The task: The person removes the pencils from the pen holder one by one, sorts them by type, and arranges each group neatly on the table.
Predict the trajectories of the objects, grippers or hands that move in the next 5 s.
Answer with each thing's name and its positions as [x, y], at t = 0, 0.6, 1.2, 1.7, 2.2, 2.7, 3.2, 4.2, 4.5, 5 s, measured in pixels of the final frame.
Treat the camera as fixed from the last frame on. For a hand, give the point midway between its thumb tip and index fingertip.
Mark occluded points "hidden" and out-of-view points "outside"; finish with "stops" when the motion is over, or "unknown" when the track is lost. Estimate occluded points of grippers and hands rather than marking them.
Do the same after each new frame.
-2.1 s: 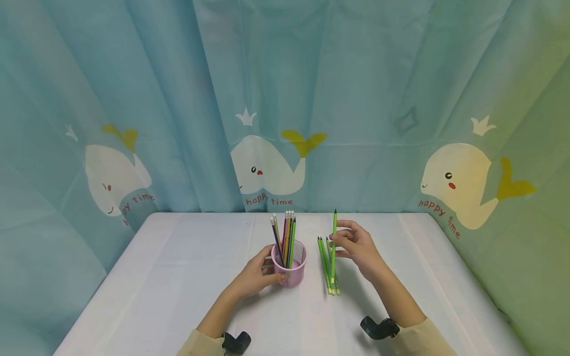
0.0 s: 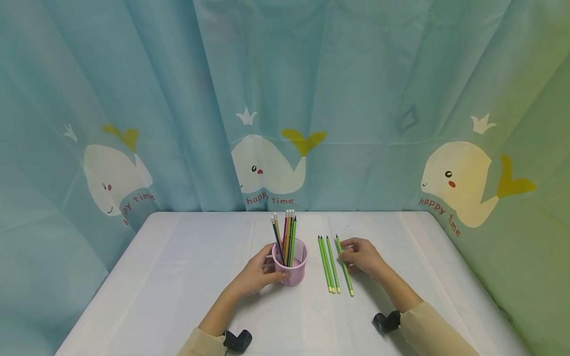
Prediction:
green pencil: [293, 245] [293, 245] [293, 245] [293, 245] [293, 246] [296, 246] [299, 243] [312, 228] [315, 229] [324, 235]
right hand: [340, 252] [342, 250] [320, 242] [299, 235] [293, 237] [297, 239] [301, 234] [316, 219] [320, 217] [327, 222]

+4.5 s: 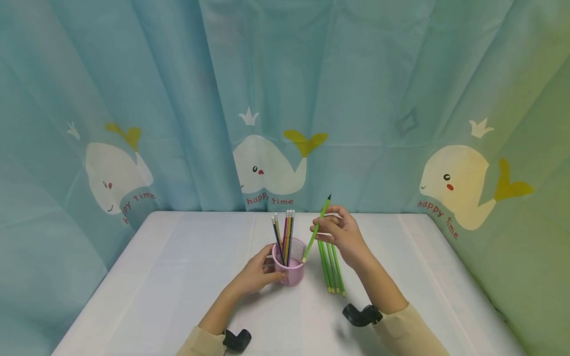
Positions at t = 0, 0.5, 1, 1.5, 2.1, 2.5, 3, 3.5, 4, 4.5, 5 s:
green pencil: [317, 228] [326, 234] [335, 247] [345, 254] [351, 261] [351, 265] [345, 268] [346, 259] stops
right hand: [321, 218] [327, 222] [334, 234] [343, 241] [348, 247] [347, 252] [345, 252] [323, 247] [300, 254] [294, 258] [292, 259]

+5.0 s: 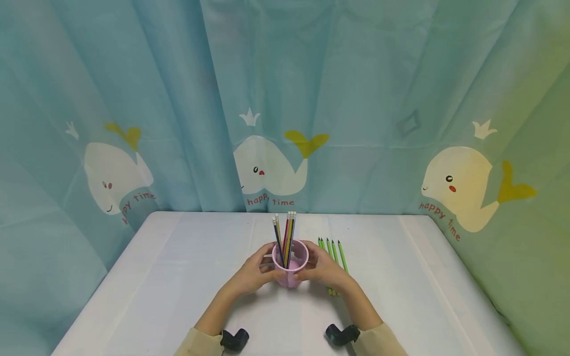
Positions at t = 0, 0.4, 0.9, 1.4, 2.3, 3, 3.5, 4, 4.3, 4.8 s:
dark blue striped pencil: [280, 244] [280, 244] [279, 246] [275, 245] [255, 229] [239, 235] [235, 243] [231, 254] [227, 259] [226, 263]
left hand: [282, 258] [273, 242] [278, 240] [270, 236] [246, 219] [232, 222] [232, 227] [230, 238] [226, 245] [226, 250]

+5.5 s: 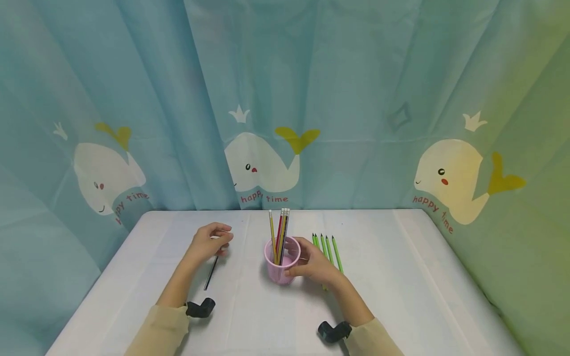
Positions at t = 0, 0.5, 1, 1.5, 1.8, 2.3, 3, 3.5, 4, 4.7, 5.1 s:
yellow striped pencil: [273, 238] [273, 238] [273, 238] [273, 240] [269, 243] [261, 237] [249, 232] [236, 227] [226, 227] [217, 237] [210, 248]
left hand: [230, 233] [251, 226] [261, 220] [268, 226] [265, 228] [255, 221] [236, 213] [225, 213] [215, 215] [215, 223] [213, 230]

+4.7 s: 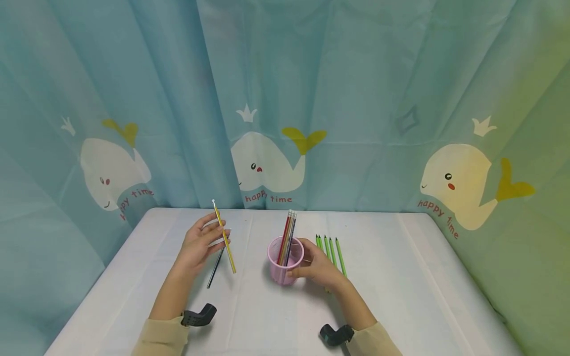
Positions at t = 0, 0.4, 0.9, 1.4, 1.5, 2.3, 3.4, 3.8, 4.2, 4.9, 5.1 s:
yellow striped pencil: [224, 236] [218, 247] [209, 254] [209, 256] [209, 257] [217, 256] stops
left hand: [220, 221] [217, 228] [213, 235] [214, 239] [214, 239] [219, 233] [271, 224] [282, 228] stops

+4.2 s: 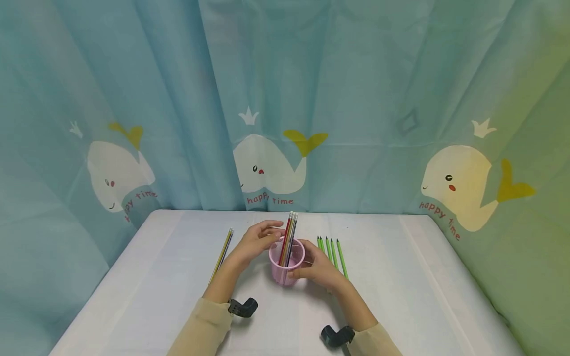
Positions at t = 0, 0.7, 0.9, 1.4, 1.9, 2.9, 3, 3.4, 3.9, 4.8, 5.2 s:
red striped pencil: [285, 239] [283, 240] [280, 240] [273, 241] [269, 240] [253, 231] [249, 229] [234, 227] [230, 236] [229, 255] [237, 263]
left hand: [282, 229] [281, 230] [281, 231] [276, 234] [268, 230] [249, 223] [245, 221] [228, 214] [227, 221] [234, 239] [231, 239]

